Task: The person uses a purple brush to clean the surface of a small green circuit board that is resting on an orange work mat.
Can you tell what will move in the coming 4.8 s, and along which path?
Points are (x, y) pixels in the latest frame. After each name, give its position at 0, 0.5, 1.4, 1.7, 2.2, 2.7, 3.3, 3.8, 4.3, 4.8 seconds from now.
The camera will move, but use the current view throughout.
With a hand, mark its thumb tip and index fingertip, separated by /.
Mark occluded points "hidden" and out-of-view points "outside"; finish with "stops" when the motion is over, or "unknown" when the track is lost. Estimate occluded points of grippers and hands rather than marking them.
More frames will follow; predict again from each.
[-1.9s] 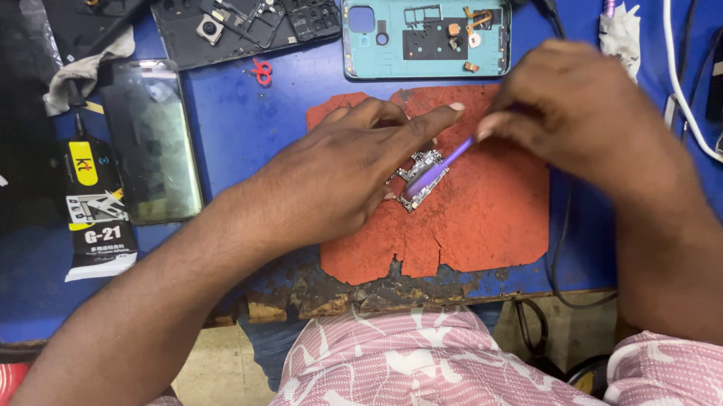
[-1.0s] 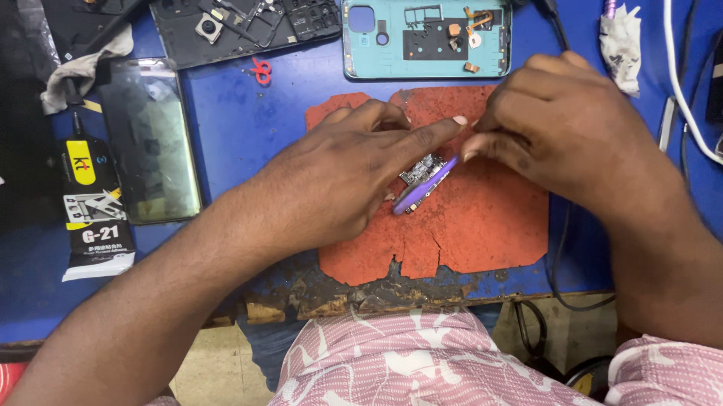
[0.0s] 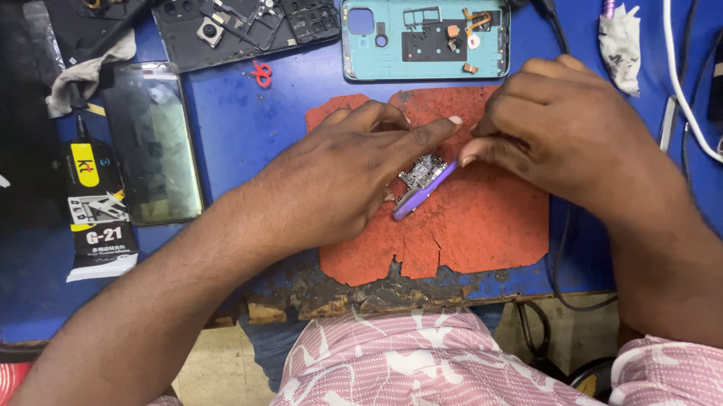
purple toothbrush: (439, 177) (448, 171) (450, 171) (454, 166) (468, 135) (463, 135) (467, 131) (448, 153) (451, 159) (474, 147)
right hand: (471, 155)/(504, 130) (483, 148)/(512, 120) (489, 135)/(515, 107) (494, 132)/(522, 104) (493, 120)/(519, 95) (491, 118)/(522, 89) (492, 117)/(522, 91) (485, 127)/(517, 100) (489, 131)/(518, 106) (499, 130)/(522, 104)

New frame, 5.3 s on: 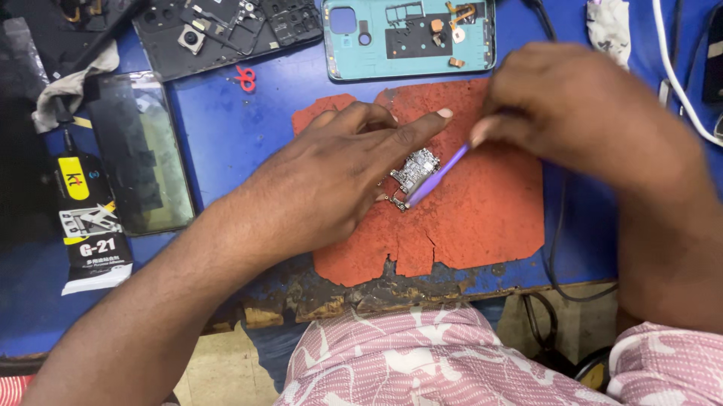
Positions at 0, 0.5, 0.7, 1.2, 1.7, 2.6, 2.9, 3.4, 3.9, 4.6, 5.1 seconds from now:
purple toothbrush: (447, 167) (448, 153) (458, 140) (439, 149) (442, 143) (442, 133) (443, 141) (463, 134) (438, 173) (458, 155) (440, 171)
right hand: (486, 134)/(507, 107) (481, 125)/(506, 95) (480, 122)/(500, 89) (473, 117)/(491, 89) (473, 118)/(500, 87) (474, 109)/(504, 77) (477, 113)/(505, 82) (483, 116)/(505, 88) (471, 139)/(499, 106) (481, 132)/(512, 96) (477, 135)/(503, 100)

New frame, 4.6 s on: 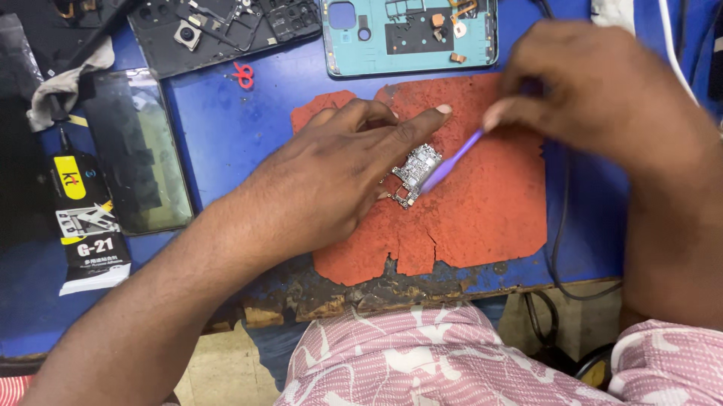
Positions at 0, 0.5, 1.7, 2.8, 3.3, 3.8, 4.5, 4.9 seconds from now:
purple toothbrush: (461, 152) (442, 169) (443, 140) (466, 129) (449, 154) (452, 153) (445, 169) (462, 148)
left hand: (368, 187)/(437, 110) (377, 186)/(438, 109) (382, 184)/(440, 110) (377, 185)/(437, 112) (377, 186)/(438, 111) (382, 184)/(438, 112) (376, 187)/(437, 109) (366, 181)/(436, 112)
right hand: (484, 128)/(515, 92) (480, 132)/(506, 96) (478, 112)/(510, 78) (487, 113)/(514, 83) (484, 123)/(512, 88) (485, 122)/(513, 92) (481, 132)/(508, 94) (490, 120)/(520, 86)

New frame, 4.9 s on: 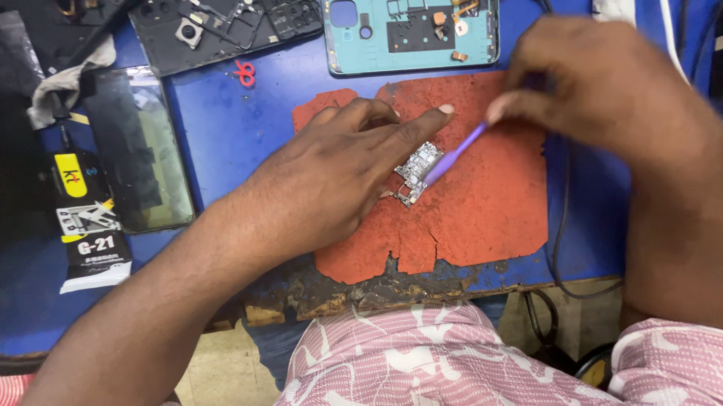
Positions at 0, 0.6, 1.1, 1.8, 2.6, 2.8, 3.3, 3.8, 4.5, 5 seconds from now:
purple toothbrush: (463, 148) (457, 139) (440, 150) (460, 137) (443, 170) (464, 134) (459, 149) (441, 172) (457, 137) (441, 153)
left hand: (368, 180)/(439, 111) (375, 180)/(441, 109) (380, 180)/(442, 110) (369, 183)/(440, 110) (375, 186)/(440, 111) (373, 186)/(438, 113) (365, 183)/(439, 110) (370, 181)/(439, 109) (378, 181)/(441, 110) (386, 184)/(441, 112)
right hand: (492, 120)/(522, 86) (482, 113)/(513, 80) (478, 116)/(511, 84) (484, 118)/(514, 83) (481, 132)/(510, 97) (486, 119)/(516, 87) (483, 126)/(514, 89) (478, 133)/(509, 98) (483, 115)/(514, 79) (481, 118)/(511, 83)

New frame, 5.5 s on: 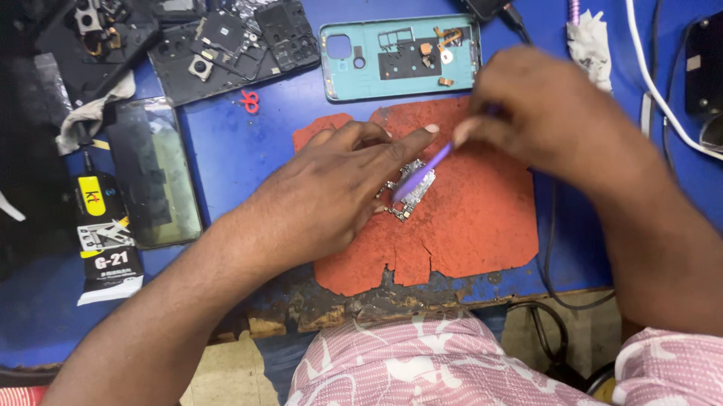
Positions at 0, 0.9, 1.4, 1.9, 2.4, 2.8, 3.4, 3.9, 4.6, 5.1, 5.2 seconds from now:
purple toothbrush: (434, 161) (434, 168) (471, 141) (473, 138) (441, 168) (438, 176) (436, 179) (423, 187) (436, 161) (416, 182) (434, 156)
small circuit board: (408, 188) (409, 191) (423, 167) (424, 172) (399, 186) (398, 198) stops
left hand: (378, 200)/(426, 130) (375, 194)/(420, 123) (410, 230)/(395, 148) (412, 205)/(402, 157) (365, 202)/(393, 166) (360, 203)/(400, 174) (363, 207)/(401, 175) (365, 205)/(399, 173) (365, 202)/(390, 174) (371, 188)/(394, 173) (370, 187)/(394, 173)
right hand: (463, 137)/(491, 104) (467, 138)/(494, 106) (496, 120)/(522, 89) (499, 104)/(537, 72) (466, 140)/(490, 107) (465, 146)/(491, 112) (464, 150)/(488, 113) (455, 155)/(483, 119) (455, 146)/(485, 115) (447, 152)/(476, 124) (451, 143)/(481, 115)

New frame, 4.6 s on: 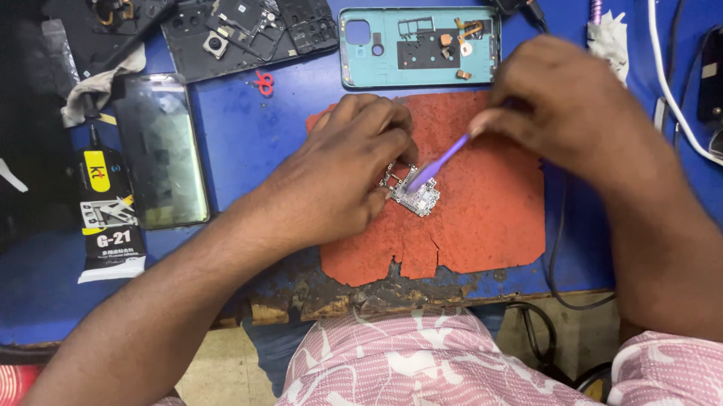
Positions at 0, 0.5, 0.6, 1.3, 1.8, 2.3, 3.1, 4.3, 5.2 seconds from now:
purple toothbrush: (448, 155) (427, 174) (447, 150) (433, 165) (452, 148) (444, 173) (444, 188) (439, 172) (444, 176)
left hand: (377, 192)/(404, 164) (384, 177)/(408, 163) (383, 176)/(408, 163) (382, 176)/(405, 165) (382, 174)/(407, 164) (381, 174)/(408, 163) (383, 176)/(408, 162) (375, 178)/(406, 163) (376, 177)/(406, 161)
right hand: (469, 140)/(500, 110) (460, 146)/(491, 118) (464, 137)/(496, 110) (461, 141)/(493, 116) (468, 134)/(499, 110) (471, 148)/(495, 117) (477, 154)/(507, 123) (466, 147)/(495, 113) (483, 151)/(506, 119)

